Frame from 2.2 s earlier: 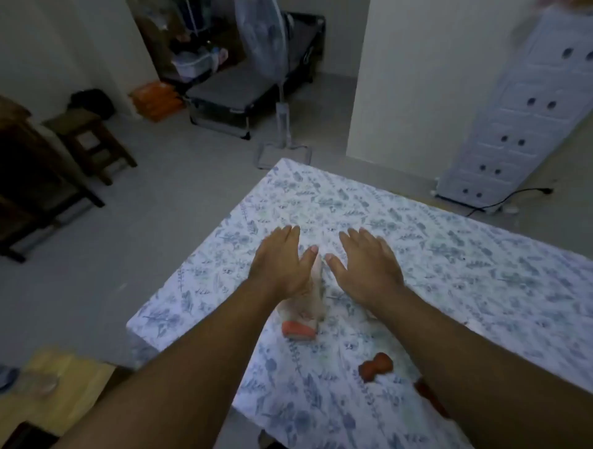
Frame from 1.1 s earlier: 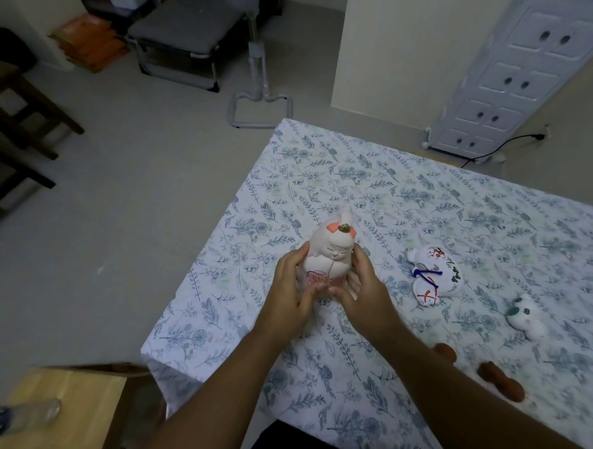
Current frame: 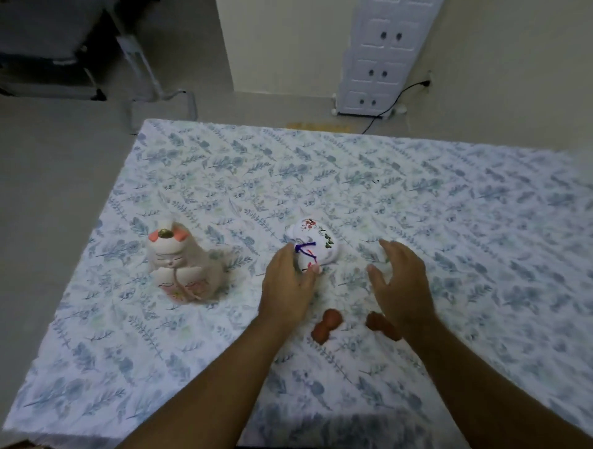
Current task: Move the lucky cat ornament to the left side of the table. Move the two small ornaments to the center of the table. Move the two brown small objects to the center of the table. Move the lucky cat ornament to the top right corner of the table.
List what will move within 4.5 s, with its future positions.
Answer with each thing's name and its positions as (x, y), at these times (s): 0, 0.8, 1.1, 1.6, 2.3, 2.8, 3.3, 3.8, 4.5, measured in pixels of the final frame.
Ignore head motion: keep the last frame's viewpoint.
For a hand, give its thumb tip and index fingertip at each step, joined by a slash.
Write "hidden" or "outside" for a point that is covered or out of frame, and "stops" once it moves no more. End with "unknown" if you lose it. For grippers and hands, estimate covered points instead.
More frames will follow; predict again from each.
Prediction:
large cream lucky cat figurine with orange trim: (183, 265) (183, 265) (183, 265) (183, 265) (183, 265) (183, 265) (183, 265) (183, 265) (303, 190)
white ornament with purple cord: (315, 244) (327, 231) stops
tiny white ornament: (372, 257) (377, 244) stops
small brown figurine: (326, 326) (326, 326) (326, 326) (326, 326) (342, 316) stops
left hand: (320, 262)/(299, 244) (331, 254)/(330, 217) (336, 253)/(325, 210) (353, 327)/(321, 288) (341, 328)/(344, 314) (341, 331)/(346, 312) (320, 334)/(310, 297) (165, 291)/(127, 269) (296, 219)/(280, 165)
right hand: (370, 268)/(384, 244) (368, 258)/(374, 229) (364, 261)/(371, 227) (374, 318)/(386, 290) (380, 330)/(376, 306) (372, 335)/(371, 323) (351, 333)/(358, 293) (184, 294)/(198, 239) (308, 234)/(342, 163)

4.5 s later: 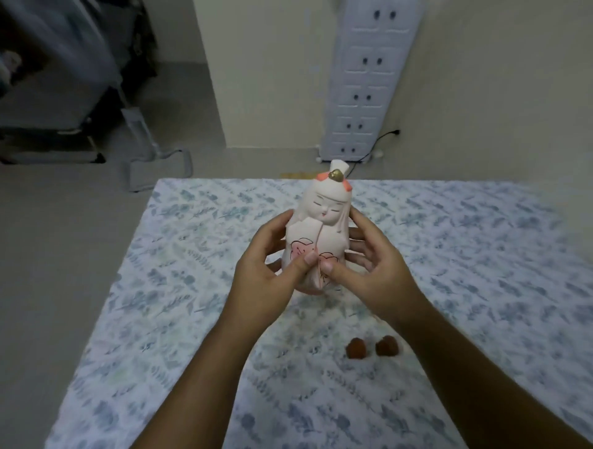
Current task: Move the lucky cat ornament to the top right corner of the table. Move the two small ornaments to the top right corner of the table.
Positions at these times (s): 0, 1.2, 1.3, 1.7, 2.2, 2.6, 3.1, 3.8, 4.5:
large cream lucky cat figurine with orange trim: (318, 231) (576, 210) (577, 211) (576, 210) (568, 213) stops
white ornament with purple cord: (332, 268) (332, 268) (332, 268) (332, 268) (332, 268) (332, 268) (362, 258) (555, 254) (566, 260)
tiny white ornament: (375, 276) (375, 276) (375, 276) (375, 276) (375, 276) (375, 276) (408, 276) (579, 281) (587, 294)
left hand: (319, 254)/(302, 212) (568, 191)/(579, 188) (571, 190)/(580, 188) (570, 190)/(573, 186) (468, 235)/(456, 222) (363, 268)/(333, 243) (373, 272)/(362, 252) (555, 264)/(560, 249) (572, 270)/(565, 250)
right hand: (329, 265)/(350, 207) (571, 216)/outside (570, 216)/outside (572, 214)/outside (482, 254)/(488, 236) (379, 289)/(380, 257) (400, 287)/(406, 262) (562, 280)/(584, 271) (567, 290)/(590, 285)

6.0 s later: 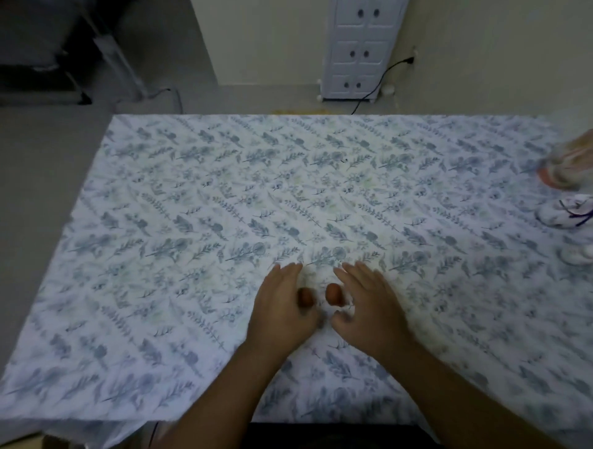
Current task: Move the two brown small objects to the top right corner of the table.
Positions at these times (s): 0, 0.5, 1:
small brown figurine: (306, 297) (360, 282) (571, 285)
small brown figurine: (335, 294) (398, 289) outside
left hand: (318, 306)/(303, 266) (360, 294)/(366, 286) (578, 297)/(592, 282)
right hand: (336, 311)/(335, 271) (392, 297)/(395, 292) outside

